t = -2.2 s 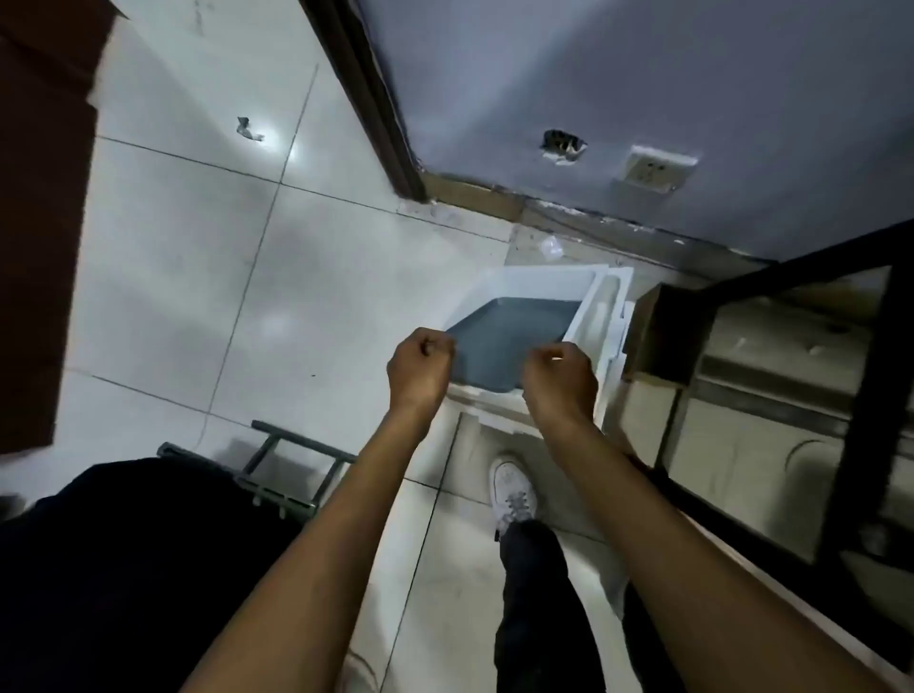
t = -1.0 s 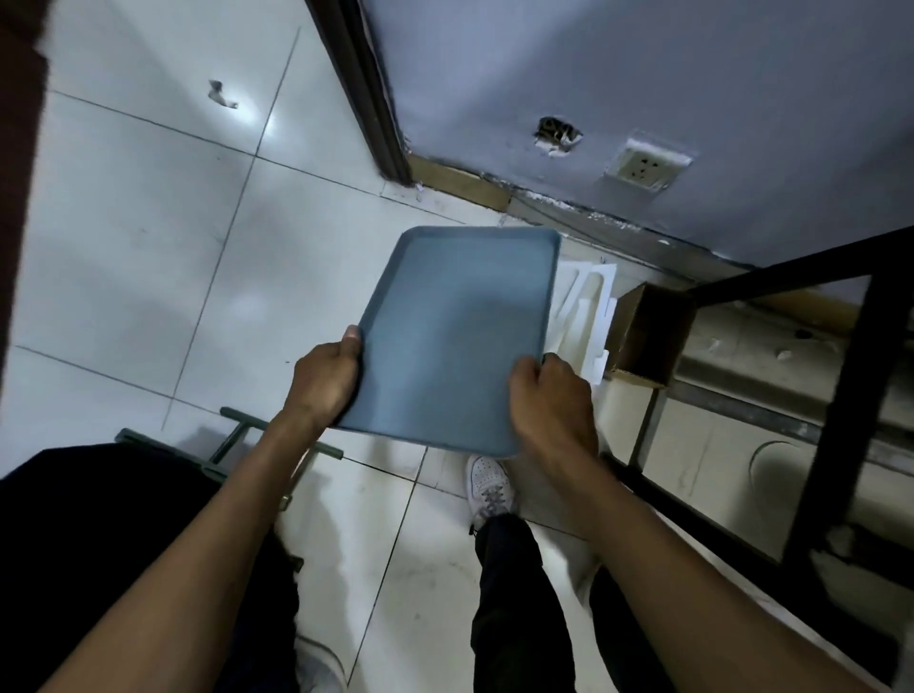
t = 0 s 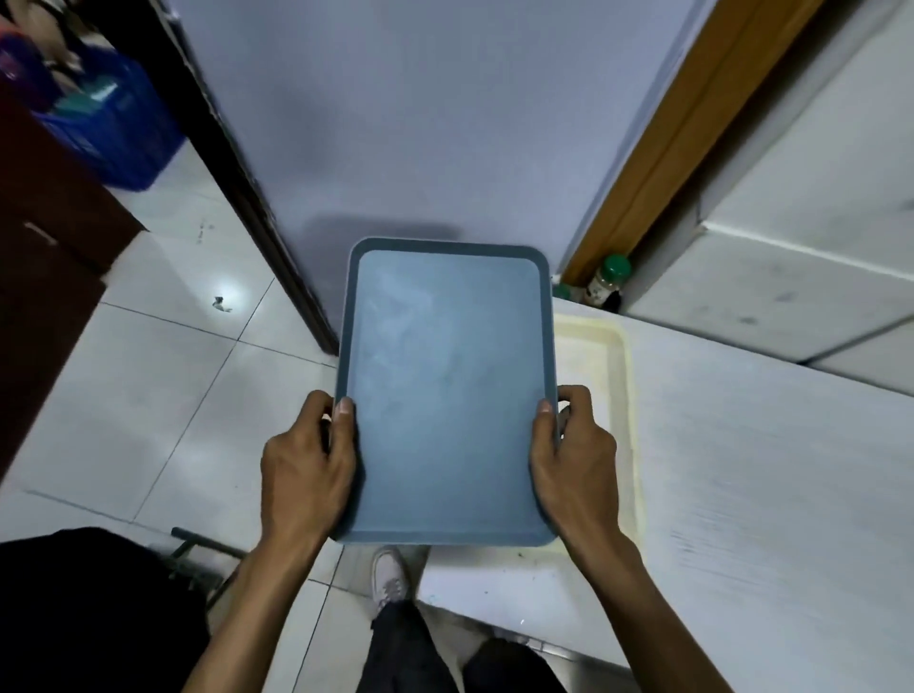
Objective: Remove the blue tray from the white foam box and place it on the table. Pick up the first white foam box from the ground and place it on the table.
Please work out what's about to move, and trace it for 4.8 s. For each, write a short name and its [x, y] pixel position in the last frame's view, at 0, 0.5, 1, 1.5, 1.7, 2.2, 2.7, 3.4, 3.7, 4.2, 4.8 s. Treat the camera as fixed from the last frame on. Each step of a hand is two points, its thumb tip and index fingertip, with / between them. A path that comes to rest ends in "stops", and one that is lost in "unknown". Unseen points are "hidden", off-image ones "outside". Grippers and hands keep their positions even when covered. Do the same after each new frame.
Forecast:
blue plastic tray: [446, 391] [538, 440] [542, 433] [539, 429] [546, 430] [550, 434] [553, 441] stops
cream plastic tray: [594, 374] [594, 374] [525, 318] [526, 314] [540, 315] [549, 320] [636, 336] stops
white foam box: [367, 443] [367, 443] [367, 443] [367, 443] [367, 443] [367, 443] [367, 443] [367, 443] [367, 443] [365, 446] [312, 366]
left hand: [346, 399]/[340, 428] [463, 442]/[449, 474] [477, 436]/[457, 453] [470, 424]/[448, 450] [475, 415]/[452, 440] [484, 415]/[459, 440] [376, 388]/[378, 420] [308, 414]/[308, 424] [321, 447]/[318, 448] [326, 462]/[310, 476] [232, 376]/[232, 416]
right hand: [544, 399]/[546, 395] [628, 452]/[628, 460] [624, 449]/[627, 455] [622, 445]/[637, 468] [626, 450]/[639, 477] [631, 459]/[644, 485] [529, 379]/[535, 398] [389, 413]/[394, 422] [398, 445]/[413, 443] [403, 451]/[410, 454] [392, 366]/[392, 388]

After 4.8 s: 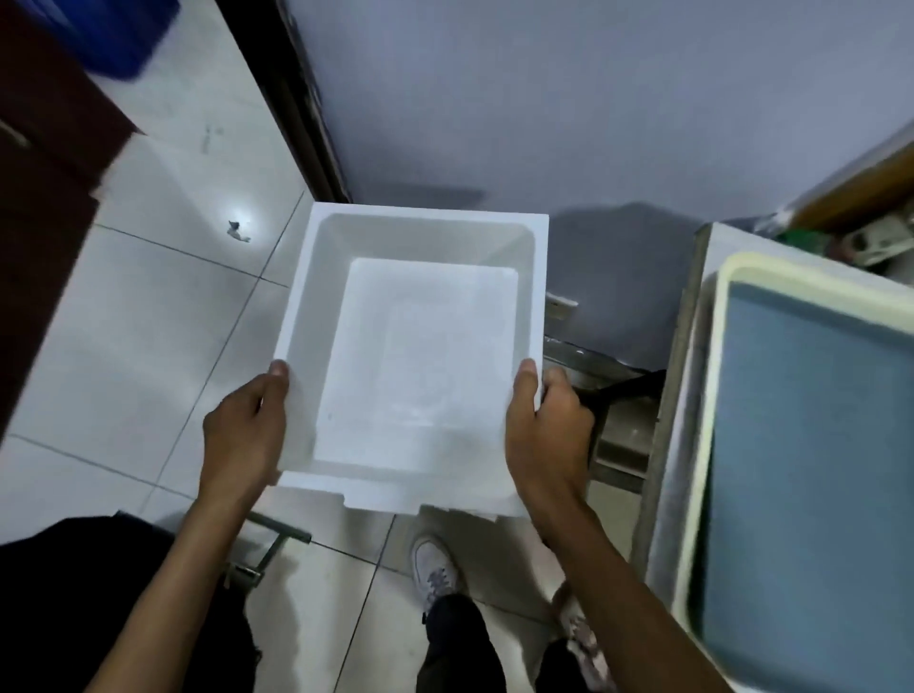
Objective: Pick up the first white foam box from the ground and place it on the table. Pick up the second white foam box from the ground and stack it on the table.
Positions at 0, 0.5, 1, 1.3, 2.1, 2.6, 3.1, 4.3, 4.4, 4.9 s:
white foam box: [414, 357] [813, 463] outside outside outside outside outside stops
left hand: [276, 360]/[277, 419] [405, 454]/[457, 514] [791, 546]/[756, 654] [808, 528]/[783, 628] [888, 531]/[844, 616] [856, 536]/[815, 571] [803, 502]/[769, 541] [366, 414]/[385, 442] [368, 421]/[382, 444] [392, 426]/[394, 434]
right hand: [534, 356]/[522, 387] outside outside outside outside outside outside [533, 380]/[523, 395] [517, 389]/[513, 394] [499, 418]/[510, 413]

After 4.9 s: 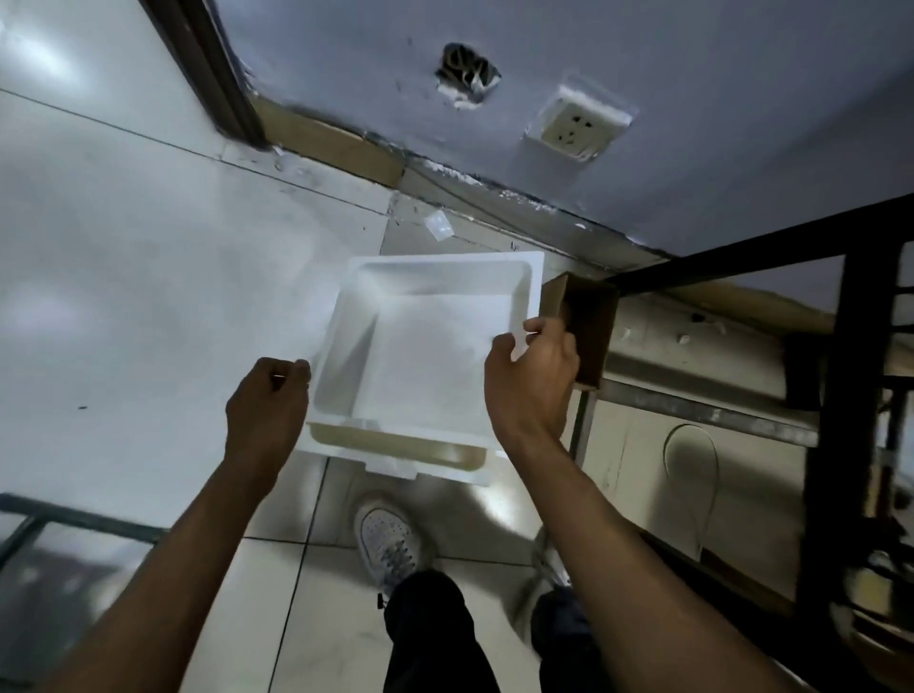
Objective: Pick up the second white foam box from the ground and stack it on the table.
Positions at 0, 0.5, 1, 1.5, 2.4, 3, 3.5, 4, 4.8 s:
white foam box: [424, 350] [432, 351] [374, 287] hidden hidden hidden hidden hidden hidden
left hand: [303, 360]/[308, 375] [321, 378]/[313, 379] [214, 319]/[163, 342] unknown
right hand: [510, 332]/[525, 322] [519, 348]/[534, 354] [517, 315]/[529, 311] outside unknown

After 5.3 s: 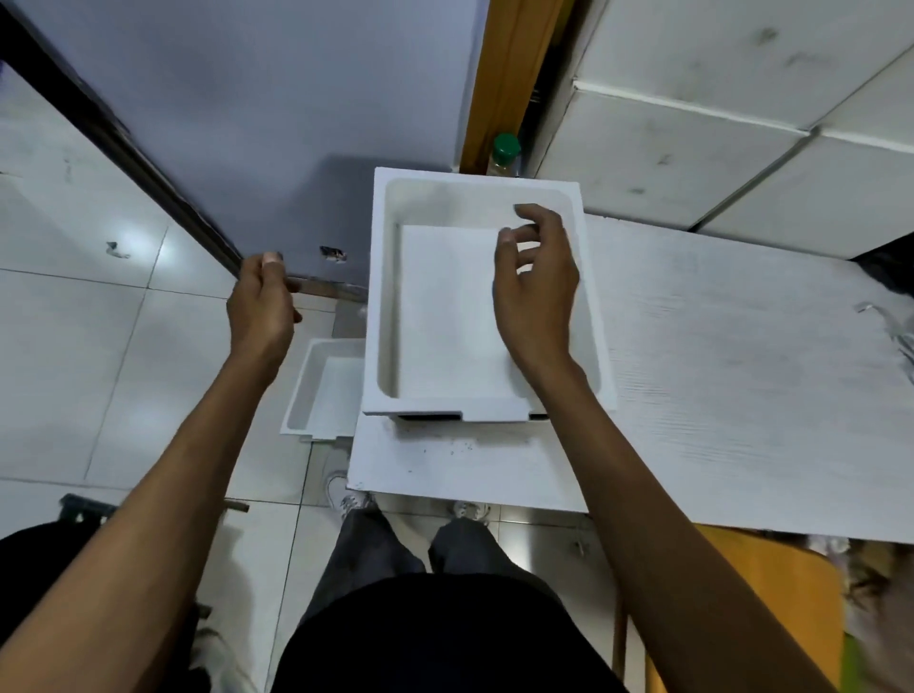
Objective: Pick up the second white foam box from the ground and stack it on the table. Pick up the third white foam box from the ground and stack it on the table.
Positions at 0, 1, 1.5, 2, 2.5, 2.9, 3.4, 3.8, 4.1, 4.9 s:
white foam box: [331, 390] [331, 390] [331, 390] [330, 384] [287, 366] [229, 335] [116, 288] [119, 213] [294, 204] [497, 287]
left hand: [266, 255]/[283, 259] [221, 363]/[237, 367] [281, 376]/[277, 376] [295, 388]/[293, 394] [242, 363]/[253, 388] [169, 330]/[193, 356] [8, 278]/[60, 305] outside/[34, 241] [118, 161]/[181, 224] [364, 257]/[372, 303]
right hand: [512, 233]/[517, 211] [339, 347]/[337, 344] [367, 377]/[373, 373] [377, 383]/[379, 394] [352, 365]/[353, 384] [323, 325]/[319, 348] [266, 261]/[271, 297] [323, 167]/[335, 230] [491, 161]/[515, 228] [616, 262]/[605, 297]

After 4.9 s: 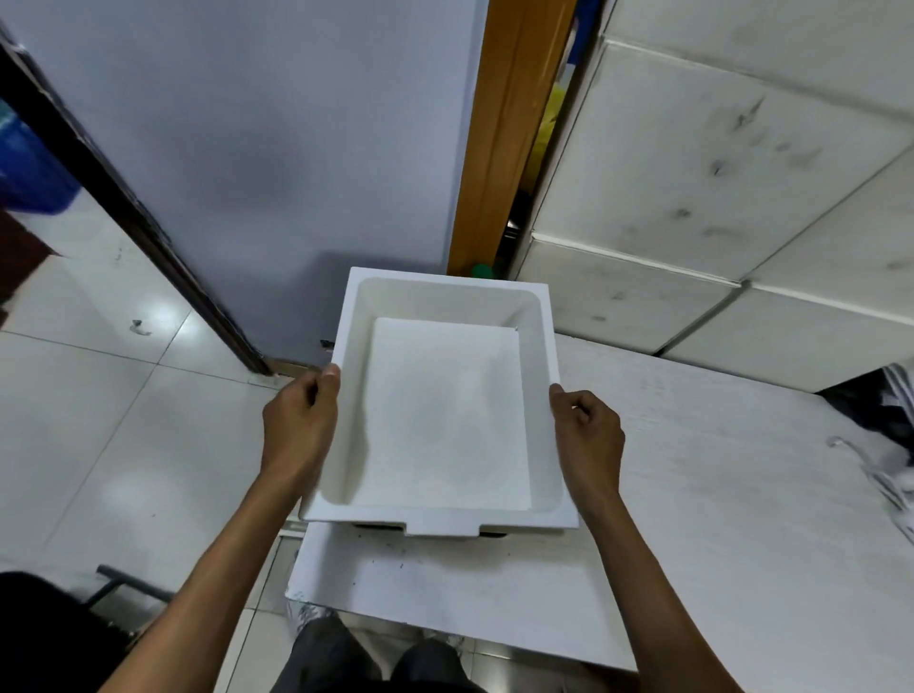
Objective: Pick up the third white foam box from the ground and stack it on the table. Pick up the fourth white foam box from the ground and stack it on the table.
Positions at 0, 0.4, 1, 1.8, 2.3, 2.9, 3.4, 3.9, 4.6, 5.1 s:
white foam box: [378, 450] [378, 450] [378, 450] [378, 450] [378, 450] [378, 450] [378, 450] [378, 450] [333, 467] [269, 447]
left hand: [328, 366]/[332, 407] [331, 379]/[339, 355] [327, 365]/[334, 343] [225, 366]/[248, 371] [172, 385]/[196, 398] [200, 423]/[213, 435] [242, 463]/[251, 471] [280, 482]/[278, 479] [286, 477]/[279, 482] [212, 447]/[206, 446]
right hand: [560, 386]/[552, 417] [549, 396]/[553, 377] [540, 399]/[546, 380] [391, 344]/[395, 342] [227, 352]/[240, 350] [284, 411]/[284, 411] [322, 453]/[322, 452] [368, 477]/[378, 477] [380, 473]/[391, 480] [324, 459]/[354, 447]

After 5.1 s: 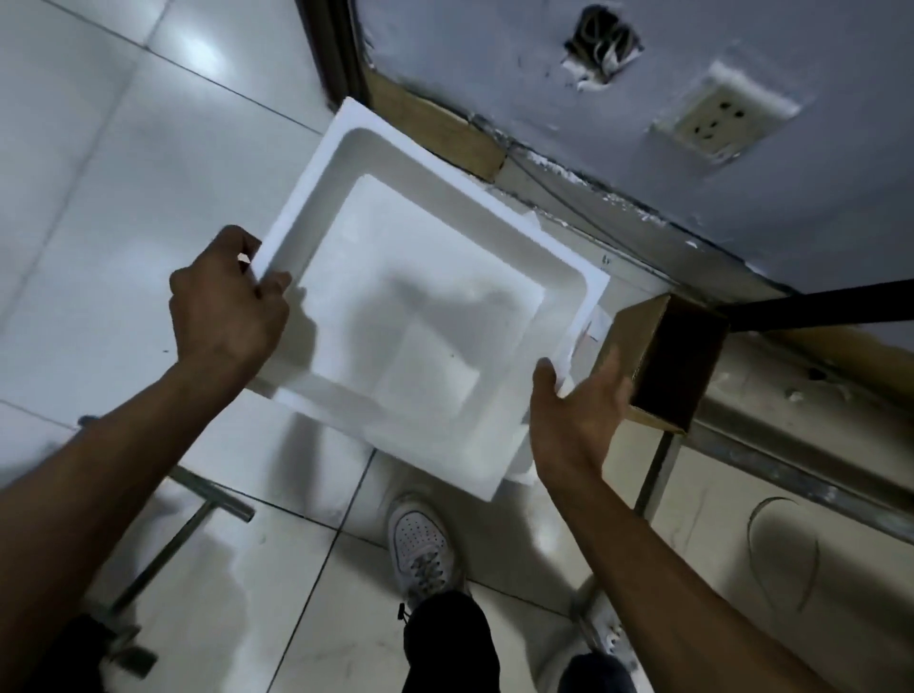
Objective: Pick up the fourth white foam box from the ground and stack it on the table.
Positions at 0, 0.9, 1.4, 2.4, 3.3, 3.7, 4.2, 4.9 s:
white foam box: [421, 300] [316, 337] hidden hidden hidden hidden hidden hidden
left hand: [278, 269]/[264, 260] [1, 215]/[116, 317] unknown
right hand: [548, 357]/[615, 341] [577, 242]/[543, 334] unknown

